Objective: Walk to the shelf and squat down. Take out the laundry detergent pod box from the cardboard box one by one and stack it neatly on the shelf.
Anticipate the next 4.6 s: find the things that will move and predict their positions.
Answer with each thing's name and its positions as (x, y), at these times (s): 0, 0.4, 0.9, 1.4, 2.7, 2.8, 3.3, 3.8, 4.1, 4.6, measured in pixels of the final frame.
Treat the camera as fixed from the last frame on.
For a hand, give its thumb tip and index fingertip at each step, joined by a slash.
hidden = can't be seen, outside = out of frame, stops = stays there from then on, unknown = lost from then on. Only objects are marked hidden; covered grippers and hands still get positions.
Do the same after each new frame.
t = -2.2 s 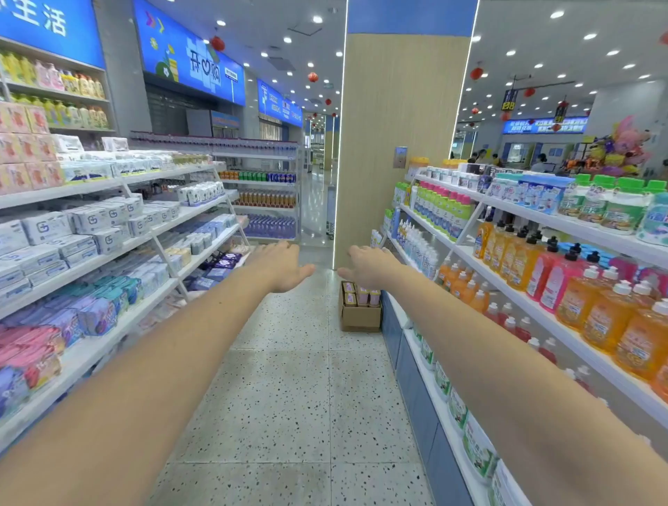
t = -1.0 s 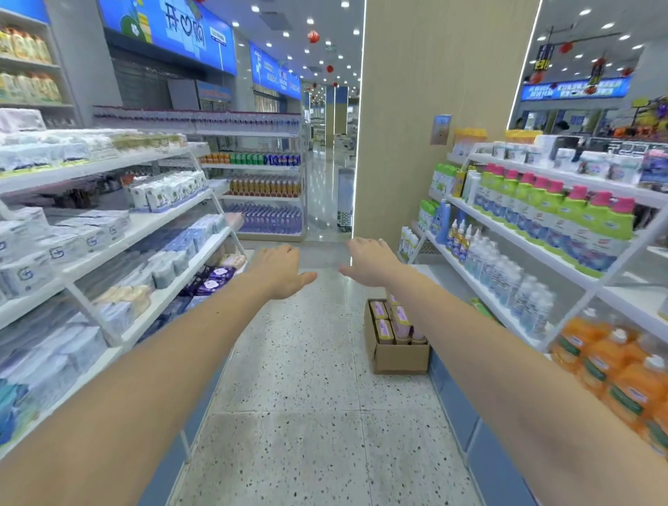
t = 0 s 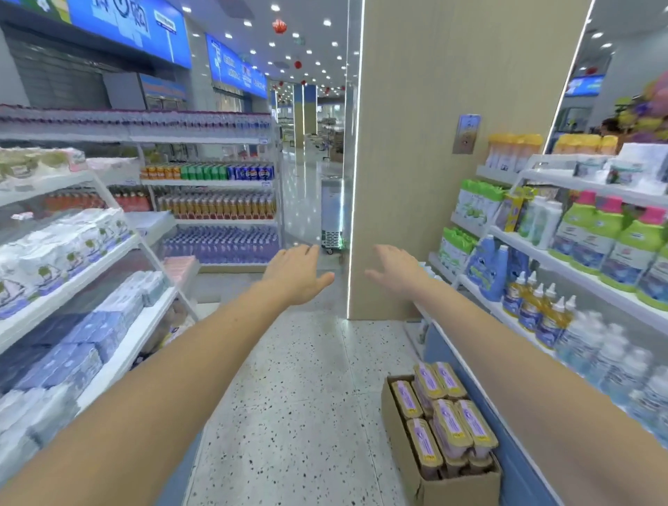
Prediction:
left hand: (334, 271)/(316, 243) (360, 221)/(348, 208) (421, 202)/(415, 194) (478, 210)/(484, 202) (450, 341)/(457, 335) (445, 349)/(452, 343) (444, 366)/(440, 366) (443, 368)/(434, 371) (444, 367)/(434, 370) (447, 355)/(441, 360)
right hand: (365, 271)/(374, 248) (383, 223)/(392, 210) (445, 211)/(456, 203) (498, 227)/(519, 223) (476, 376)/(492, 382) (473, 390)/(489, 397) (482, 425)/(499, 435) (484, 435)/(478, 443) (486, 435)/(477, 444) (495, 423)/(484, 430)

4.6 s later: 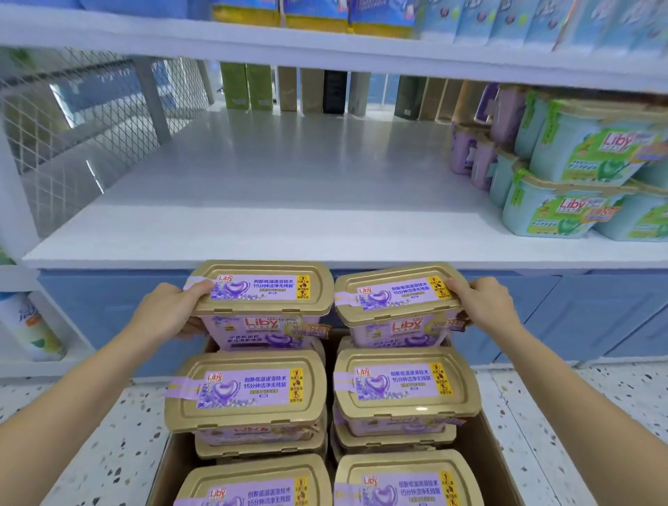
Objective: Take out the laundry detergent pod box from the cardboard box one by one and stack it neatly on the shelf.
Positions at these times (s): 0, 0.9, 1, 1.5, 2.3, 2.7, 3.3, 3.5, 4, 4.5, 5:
purple detergent pod box with gold lid: (261, 306) (255, 199) (257, 199) (259, 197) (257, 205) stops
purple detergent pod box with gold lid: (402, 308) (385, 204) (383, 205) (379, 202) (382, 208) stops
purple detergent pod box with gold lid: (248, 393) (248, 393) (248, 393) (248, 393) (248, 393) (252, 392) (253, 390) (248, 366) (231, 146) (249, 129) (254, 136)
purple detergent pod box with gold lid: (406, 388) (406, 388) (406, 388) (406, 388) (406, 388) (407, 391) (402, 383) (410, 342) (424, 146) (401, 128) (395, 135)
left hand: (213, 283)/(210, 314) (207, 169)/(208, 195) (210, 168)/(210, 194) (210, 166)/(213, 194) (196, 359)/(196, 370) (200, 384)/(208, 395) (200, 370)/(207, 384) (190, 336)/(197, 358) (146, 97)/(154, 120) (185, 71)/(188, 95) (198, 77)/(204, 114)
right hand: (447, 276)/(467, 306) (424, 171)/(433, 195) (423, 173)/(432, 197) (427, 166)/(430, 199) (457, 341)/(455, 338) (446, 370)/(446, 391) (451, 352)/(457, 386) (457, 307)/(461, 339) (486, 114)/(487, 136) (457, 91)/(458, 113) (449, 91)/(443, 125)

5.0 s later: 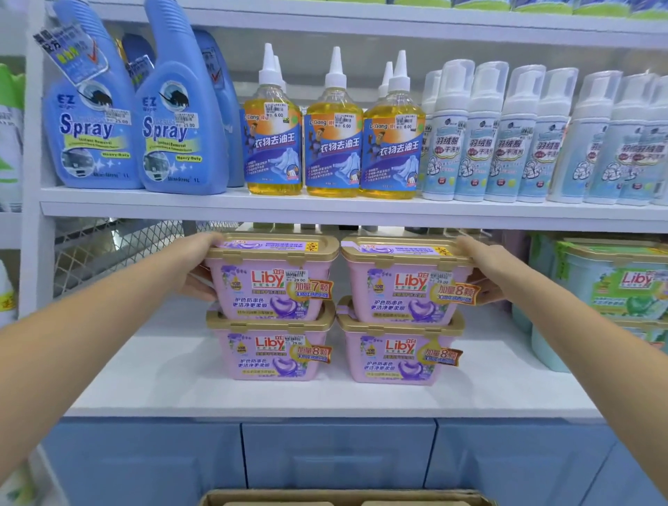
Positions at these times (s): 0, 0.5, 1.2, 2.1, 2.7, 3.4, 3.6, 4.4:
purple detergent pod box with gold lid: (271, 346) (271, 346) (275, 345) (357, 297) (368, 291) stops
purple detergent pod box with gold lid: (399, 349) (399, 349) (401, 346) (453, 300) (459, 294) stops
purple detergent pod box with gold lid: (272, 279) (268, 276) (267, 273) (355, 244) (370, 240) (374, 246) stops
purple detergent pod box with gold lid: (407, 280) (410, 281) (411, 276) (463, 246) (471, 243) stops
left hand: (228, 238)/(229, 267) (205, 314)/(200, 318) (263, 358)/(243, 352) (349, 307)/(327, 307) (359, 300)/(337, 299) (346, 329)/(323, 309) (341, 357)/(314, 328) outside
right hand: (454, 241)/(453, 266) (484, 289)/(458, 304) (404, 357)/(432, 352) (455, 311)/(470, 303) (461, 303)/(472, 294) (473, 337)/(491, 326) (468, 358)/(485, 337) outside

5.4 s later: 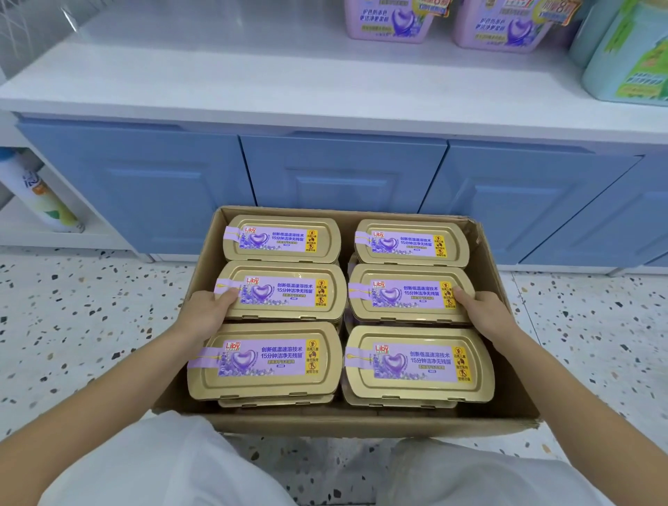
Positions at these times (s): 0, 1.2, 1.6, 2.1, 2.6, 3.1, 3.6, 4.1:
purple detergent pod box with gold lid: (280, 293) (244, 18) (264, 11) (276, 21) stops
purple detergent pod box with gold lid: (411, 294) (473, 64) (452, 40) (442, 42) (449, 31) stops
left hand: (236, 286)/(237, 309) outside/(165, 27) outside/(196, 21) outside/(213, 19) (199, 92)/(193, 99) (246, 253)/(229, 237) (245, 238)/(237, 250) (236, 241)/(239, 261)
right hand: (452, 284)/(452, 307) (563, 7)/(554, 50) outside/(525, 23) outside/(512, 26) (523, 94)/(524, 99) (452, 249)/(468, 249) (450, 241)/(452, 260) (454, 240)/(451, 265)

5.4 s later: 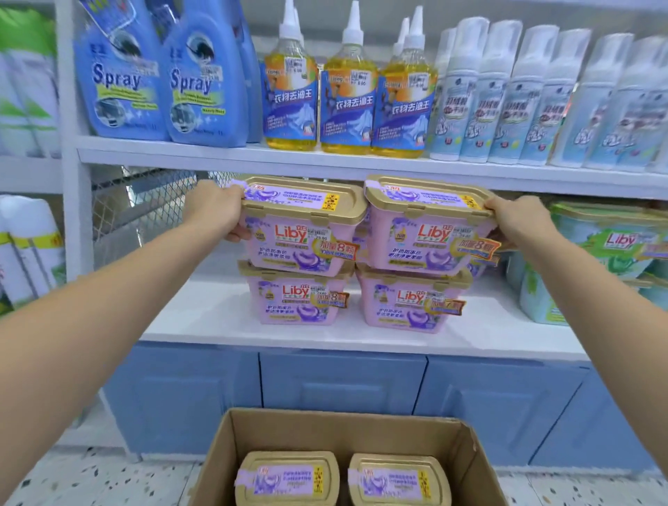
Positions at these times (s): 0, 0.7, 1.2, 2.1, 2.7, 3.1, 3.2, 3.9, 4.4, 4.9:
purple detergent pod box with gold lid: (296, 295) (296, 295) (296, 295) (296, 295) (295, 295) (255, 288) (235, 284) (186, 255) (201, 243) (206, 241)
purple detergent pod box with gold lid: (411, 300) (411, 300) (411, 300) (411, 300) (414, 298) (370, 294) (344, 290) (276, 259) (283, 244) (293, 246)
purple detergent pod box with gold lid: (300, 226) (301, 230) (294, 230) (293, 230) (290, 227) (253, 222) (233, 220) (182, 200) (198, 193) (202, 192)
purple detergent pod box with gold lid: (429, 225) (424, 233) (426, 237) (425, 234) (424, 233) (384, 230) (360, 228) (288, 207) (286, 197) (294, 197)
left hand: (238, 191)/(240, 215) (256, 194)/(252, 216) (248, 196)/(248, 214) (268, 309)/(244, 299) (288, 307)/(252, 303) (245, 300)/(215, 296) (228, 297)/(201, 293) (184, 269)/(176, 260) (198, 252)/(182, 250) (203, 251)/(187, 251)
right hand: (484, 195)/(487, 219) (469, 204)/(473, 227) (481, 202)/(481, 219) (452, 303)/(462, 298) (412, 312)/(434, 308) (372, 308)/(395, 305) (353, 305)/(376, 301) (286, 271)/(308, 264) (294, 258)/(308, 253) (300, 258)/(314, 254)

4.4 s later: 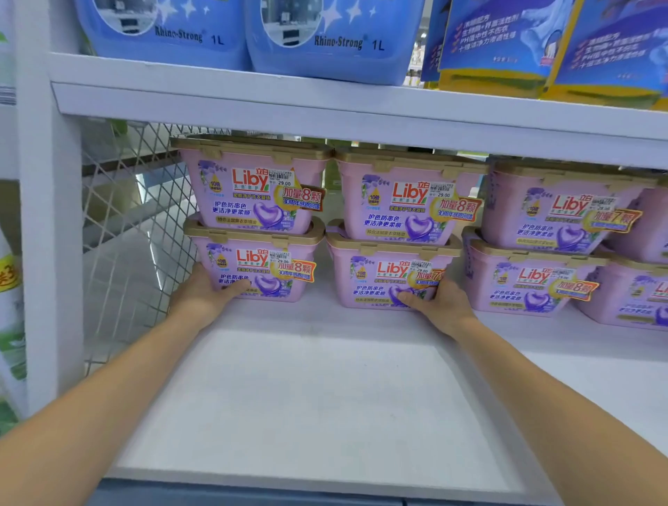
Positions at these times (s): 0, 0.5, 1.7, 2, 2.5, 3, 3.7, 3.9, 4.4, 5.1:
purple detergent pod box with gold lid: (392, 271) (398, 271) (377, 261) stops
purple detergent pod box with gold lid: (254, 186) (262, 185) (276, 190) stops
purple detergent pod box with gold lid: (409, 196) (416, 196) (430, 201) stops
purple detergent pod box with gold lid: hidden hidden outside outside outside outside outside hidden outside (494, 382)
left hand: (252, 278)/(223, 273) (261, 279)/(230, 274) outside outside outside outside outside outside (439, 444)/(441, 500) (393, 316)/(376, 328)
right hand: (397, 291)/(428, 286) (404, 290)/(420, 283) outside outside outside outside outside outside outside outside

